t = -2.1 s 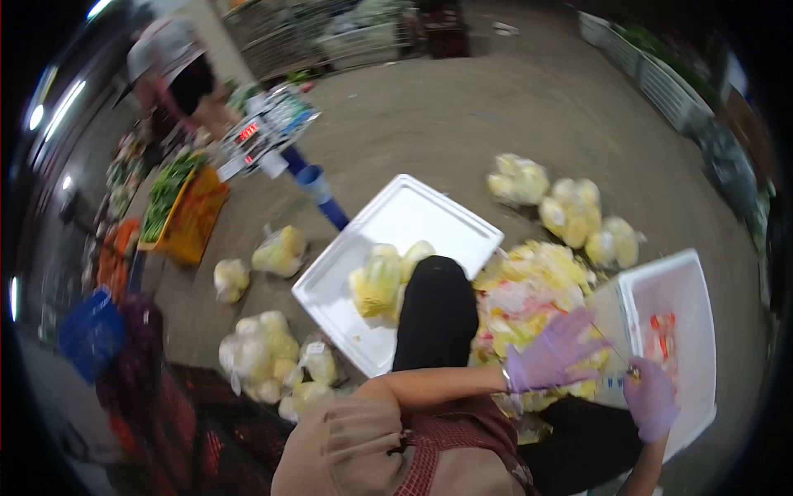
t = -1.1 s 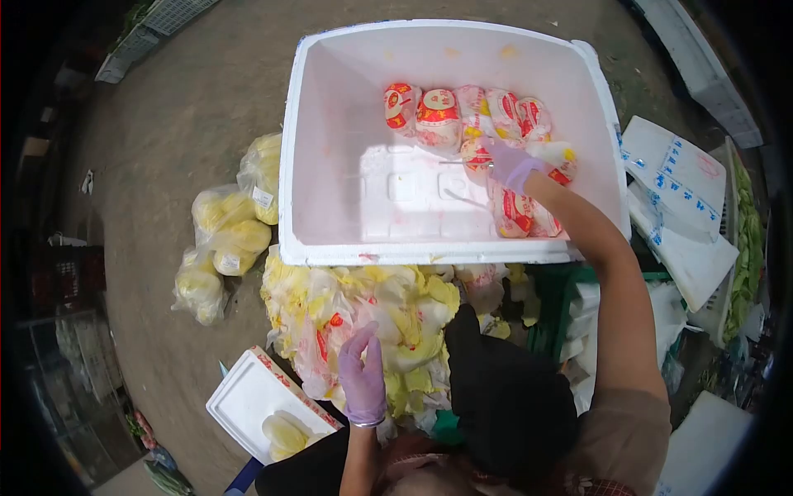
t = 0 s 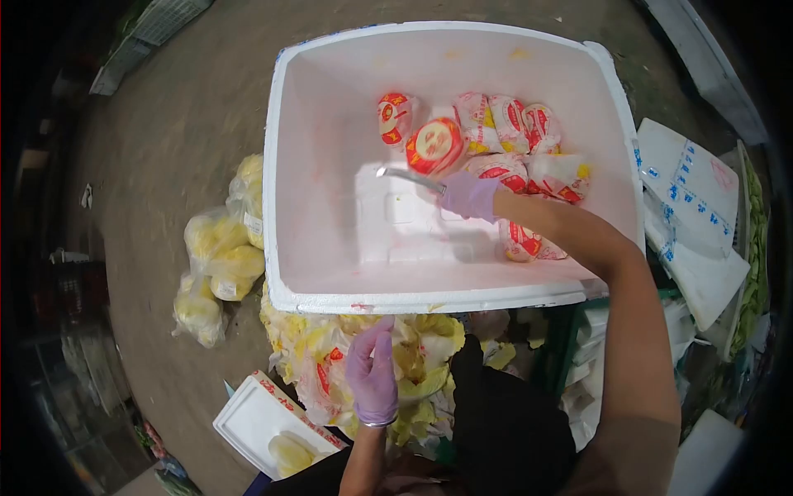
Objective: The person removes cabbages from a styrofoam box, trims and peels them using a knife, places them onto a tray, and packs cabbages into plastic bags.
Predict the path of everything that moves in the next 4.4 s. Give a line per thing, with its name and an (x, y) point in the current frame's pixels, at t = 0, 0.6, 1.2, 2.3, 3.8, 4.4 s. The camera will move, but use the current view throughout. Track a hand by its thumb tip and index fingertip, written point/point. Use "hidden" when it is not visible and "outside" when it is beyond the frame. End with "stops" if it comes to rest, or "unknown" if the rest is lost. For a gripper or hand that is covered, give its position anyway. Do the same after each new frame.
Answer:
curved knife: (419, 180) (406, 166) (363, 151) outside (432, 468) outside
red-printed plastic wrapper: (435, 146) (415, 192) (356, 245) outside (327, 490) outside
pale napa cabbage: (435, 146) (415, 192) (356, 244) outside (312, 489) (319, 495)
left hand: (386, 340)/(386, 325) (392, 340)/(395, 327) (339, 365)/(336, 335) outside outside/(295, 494) outside/(293, 491)
right hand: (445, 177)/(444, 166) (403, 199)/(426, 172) (385, 238)/(377, 222) outside (402, 472)/(414, 449) outside

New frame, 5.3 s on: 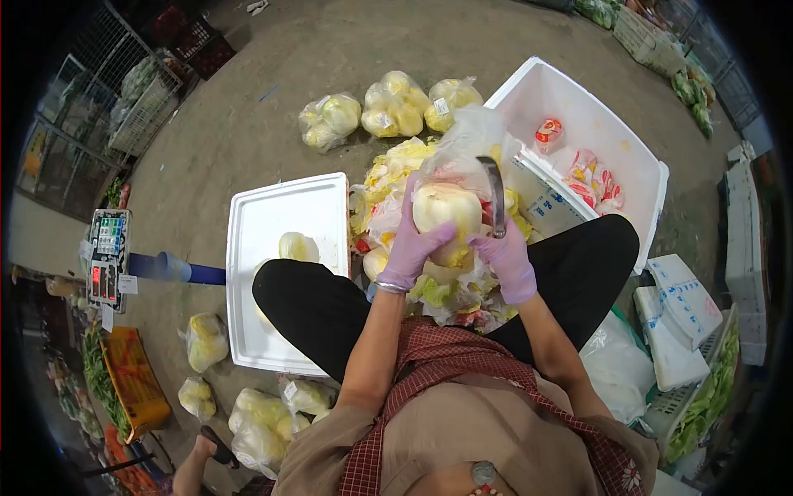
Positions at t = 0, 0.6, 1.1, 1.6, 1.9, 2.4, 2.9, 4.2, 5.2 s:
curved knife: (497, 196) (485, 219) (489, 235) (496, 198) (491, 220) (485, 218) (474, 220) (430, 208) (433, 207)
red-printed plastic wrapper: (471, 155) (443, 177) (433, 198) (414, 214) stops
pale napa cabbage: (446, 218) (445, 243) (454, 262) (451, 247) (457, 262) (456, 258) (433, 241) (440, 233) (440, 233)
large pale yellow cabbage: (375, 264) (375, 264) (375, 264) (375, 264) (375, 264) (375, 264) (375, 264) (381, 264) (327, 207)
left hand: (457, 229)/(420, 178) (417, 208)/(423, 214) (403, 205)/(414, 218) (417, 222)/(437, 222) (429, 247)/(421, 250) (456, 274)/(445, 241) (439, 258)/(407, 221) (378, 264)/(376, 279) (299, 234)/(332, 197)
right hand: (463, 239)/(476, 209) (448, 264)/(468, 224) (486, 239)/(464, 237) (477, 213)/(468, 217) (471, 234)/(477, 243) (469, 238)/(475, 242) (466, 247)/(476, 251) (430, 226)/(439, 205) (433, 227)/(443, 208)

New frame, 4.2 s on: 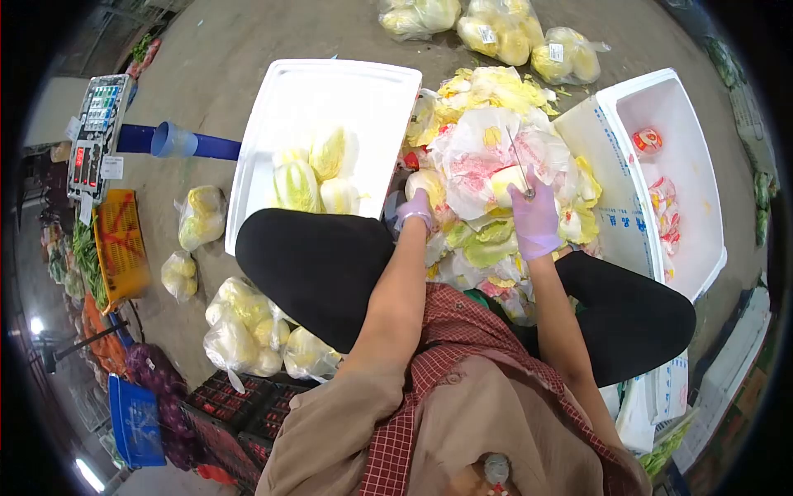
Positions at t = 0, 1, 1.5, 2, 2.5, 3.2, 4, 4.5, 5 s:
curved knife: (520, 167) (524, 166) (525, 172) (528, 174) (523, 172) (528, 219) (534, 197) (535, 184) (538, 184)
large pale yellow cabbage: (425, 190) (406, 121) (243, 72) (299, 109) (298, 114) stops
left hand: (422, 190)/(412, 204) (351, 145)/(413, 107) (204, 101)/(224, 77) (293, 103)/(263, 114) (294, 105)/(260, 112) (282, 95)/(283, 92) (439, 190)/(443, 163) (318, 208)/(325, 188) (316, 220)/(312, 216)
right hand: (513, 188)/(532, 169) (515, 191)/(533, 173) (513, 196)/(532, 176) (517, 197)/(534, 182) (516, 199)/(532, 185) (523, 239)/(536, 227) (526, 234)/(539, 225) (521, 219)/(534, 210) (519, 222)/(536, 210)

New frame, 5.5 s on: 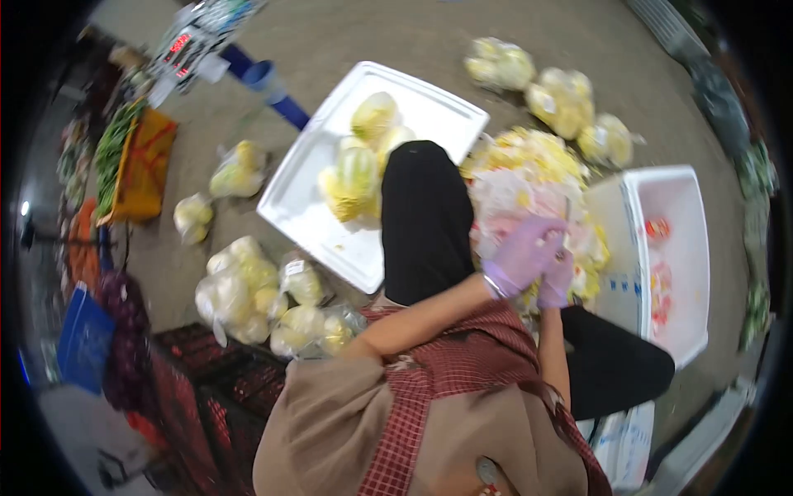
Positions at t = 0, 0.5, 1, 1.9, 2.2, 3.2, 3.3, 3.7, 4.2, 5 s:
curved knife: (566, 223) (562, 229) (562, 231) (563, 230) (564, 230) (570, 231) (574, 229) (588, 213) (431, 216) (465, 207)
small yellow cabbage: (385, 199) (385, 199) (393, 195) (395, 195) (396, 195) (395, 201) (392, 205) (395, 211) (419, 195) (429, 204)
left hand: (558, 240)/(559, 224) (405, 206)/(397, 206) (397, 201)/(378, 202) (396, 187)/(373, 206) (388, 190)/(378, 201) (406, 195)/(397, 201) (405, 199)/(396, 208) (408, 208)/(406, 209) (443, 224)/(396, 180) (458, 241)/(411, 176)
right hand: (544, 251)/(556, 249) (541, 252)/(552, 250) (543, 254)/(551, 253) (543, 254)/(553, 252) (541, 255)/(555, 254) (549, 247)/(551, 254) (555, 245)/(553, 250) (568, 238)/(561, 226) (458, 254)/(462, 211) (493, 244)/(499, 205)

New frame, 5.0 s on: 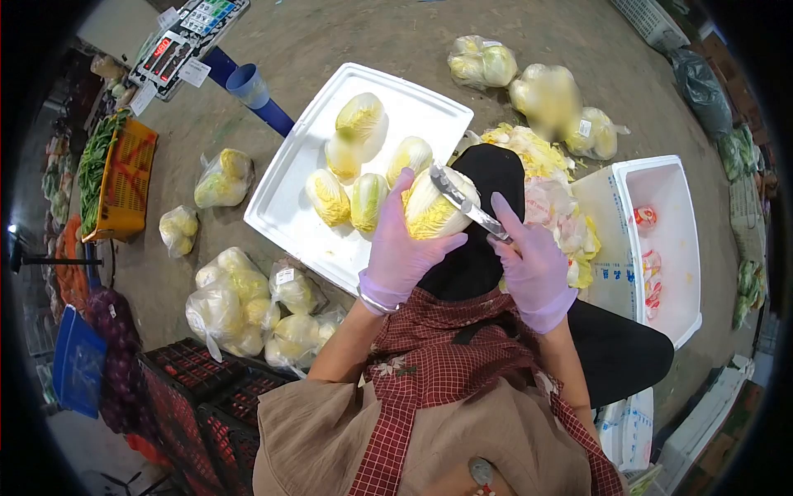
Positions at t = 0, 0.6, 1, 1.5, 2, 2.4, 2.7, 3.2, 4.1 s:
curved knife: (468, 206) (535, 187) (515, 197) (523, 201) (499, 202) (520, 204) (418, 232) (478, 216) (535, 182)
small yellow cabbage: (440, 205) (330, 215) (338, 235) (356, 247) stops
green-tinged napa cabbage: (368, 202) (368, 202) (368, 202) (367, 191) (378, 198) (454, 195) (483, 208) (476, 217) (505, 229)
left hand: (462, 240)/(410, 177) (351, 215)/(322, 210) (361, 231)/(316, 248) (386, 208)/(345, 186) (382, 212)/(365, 184) (467, 242)/(420, 169) (473, 267)/(451, 179) (444, 244)/(447, 185) (494, 271)/(499, 220)
right hand: (497, 242)/(502, 203) (536, 233)/(541, 205) (522, 241)/(526, 218) (527, 245)/(530, 223) (506, 251)/(512, 233) (493, 242)/(512, 204) (482, 259)/(465, 199) (492, 237)/(495, 219) (519, 243)/(535, 223)

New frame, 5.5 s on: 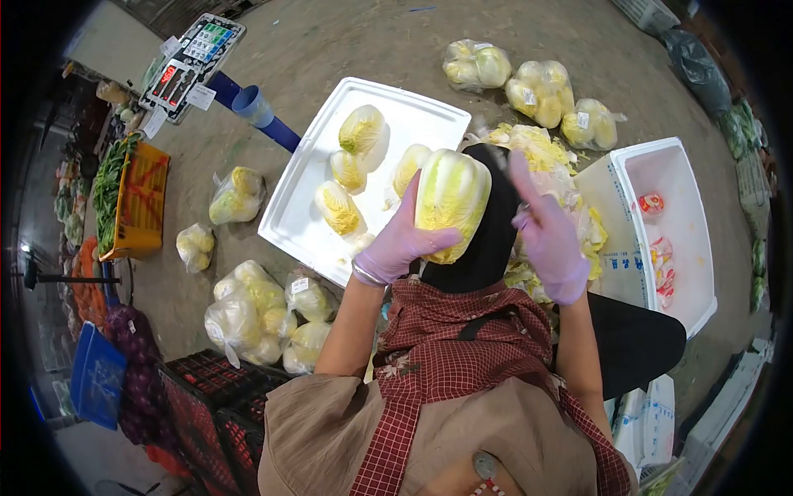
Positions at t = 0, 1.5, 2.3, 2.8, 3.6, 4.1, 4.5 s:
curved knife: (515, 192) (458, 215) (521, 162) (472, 209) (533, 172) (594, 200) (618, 231)
green-tinged napa cabbage: (451, 205) (460, 201) (463, 203) (465, 201) (464, 203) (542, 226) (579, 234)
left hand: (459, 232)/(438, 167) (470, 239)/(431, 170) (472, 242)/(429, 169) (475, 241)/(433, 171) (473, 215)/(438, 175) (524, 222)/(518, 201) (568, 270)/(565, 229)
right hand: (520, 221)/(518, 162) (502, 238)/(502, 209) (534, 204)/(547, 182) (513, 231)/(516, 206) (514, 222)/(521, 202) (566, 229)/(545, 209) (594, 248)/(570, 227)

